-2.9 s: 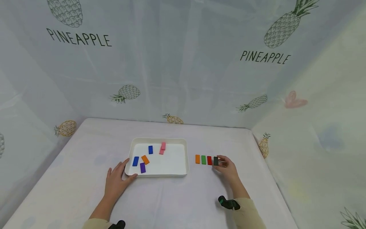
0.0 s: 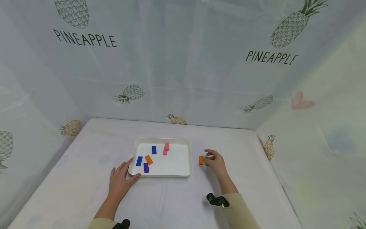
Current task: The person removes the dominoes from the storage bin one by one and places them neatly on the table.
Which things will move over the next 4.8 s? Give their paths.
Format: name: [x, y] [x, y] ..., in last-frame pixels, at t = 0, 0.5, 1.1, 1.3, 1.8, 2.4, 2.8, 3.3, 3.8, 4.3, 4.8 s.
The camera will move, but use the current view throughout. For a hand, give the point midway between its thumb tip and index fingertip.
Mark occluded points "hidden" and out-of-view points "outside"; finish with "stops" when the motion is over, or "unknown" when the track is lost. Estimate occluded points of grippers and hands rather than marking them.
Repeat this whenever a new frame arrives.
right hand: [205, 157] [185, 152] [170, 152] [169, 152] [167, 151] [166, 148] [166, 149] [166, 149] [168, 151] stops

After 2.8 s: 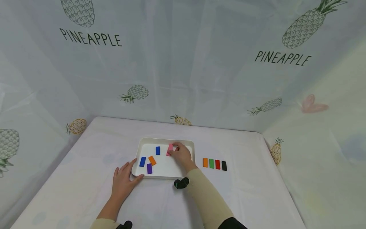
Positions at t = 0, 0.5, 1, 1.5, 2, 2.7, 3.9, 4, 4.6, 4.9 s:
pink domino: [170, 147] [170, 148] [170, 148] [170, 148] [171, 149] [172, 149] [173, 155] [173, 156] [179, 159] [185, 162]
right hand: [170, 150] [170, 150] [172, 152] [173, 153] [174, 153] [175, 152] [174, 153] [174, 154] [181, 155] [187, 158]

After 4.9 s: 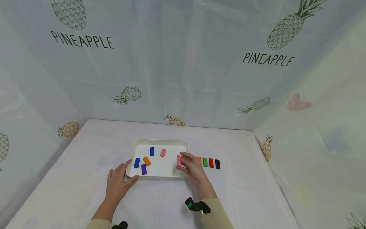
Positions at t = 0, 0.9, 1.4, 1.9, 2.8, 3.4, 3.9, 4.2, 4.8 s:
pink domino: [179, 161] [197, 164] [213, 165] [222, 163] stops
right hand: [181, 157] [199, 166] [215, 167] [225, 165] stops

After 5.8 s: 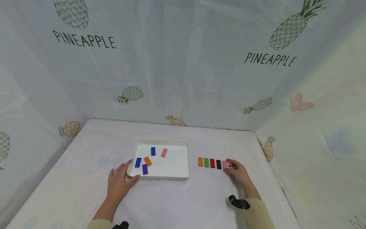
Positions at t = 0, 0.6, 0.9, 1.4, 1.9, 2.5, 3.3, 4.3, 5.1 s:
right hand: [228, 166] [217, 164] [203, 164] [180, 160] [168, 159] [165, 157] [165, 156] [166, 156] [163, 159]

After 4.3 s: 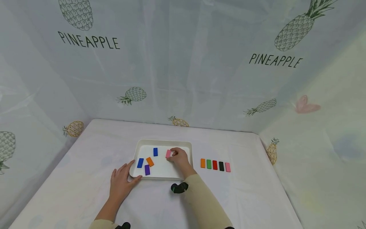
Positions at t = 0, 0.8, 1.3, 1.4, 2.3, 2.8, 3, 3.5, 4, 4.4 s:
pink domino: [168, 154] [166, 157] [168, 157] [170, 157] [191, 165] [201, 170] [203, 173] stops
right hand: [168, 157] [166, 160] [168, 159] [170, 159] [192, 166] [203, 172] [205, 174] stops

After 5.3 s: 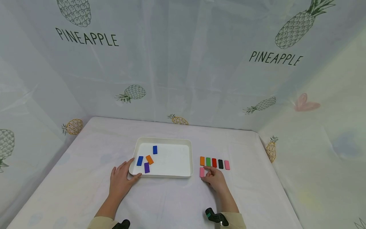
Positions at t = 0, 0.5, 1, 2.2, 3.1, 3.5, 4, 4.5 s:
right hand: [203, 175] [203, 175] [204, 173] [169, 165] [157, 157] [155, 155] [155, 154] [154, 152]

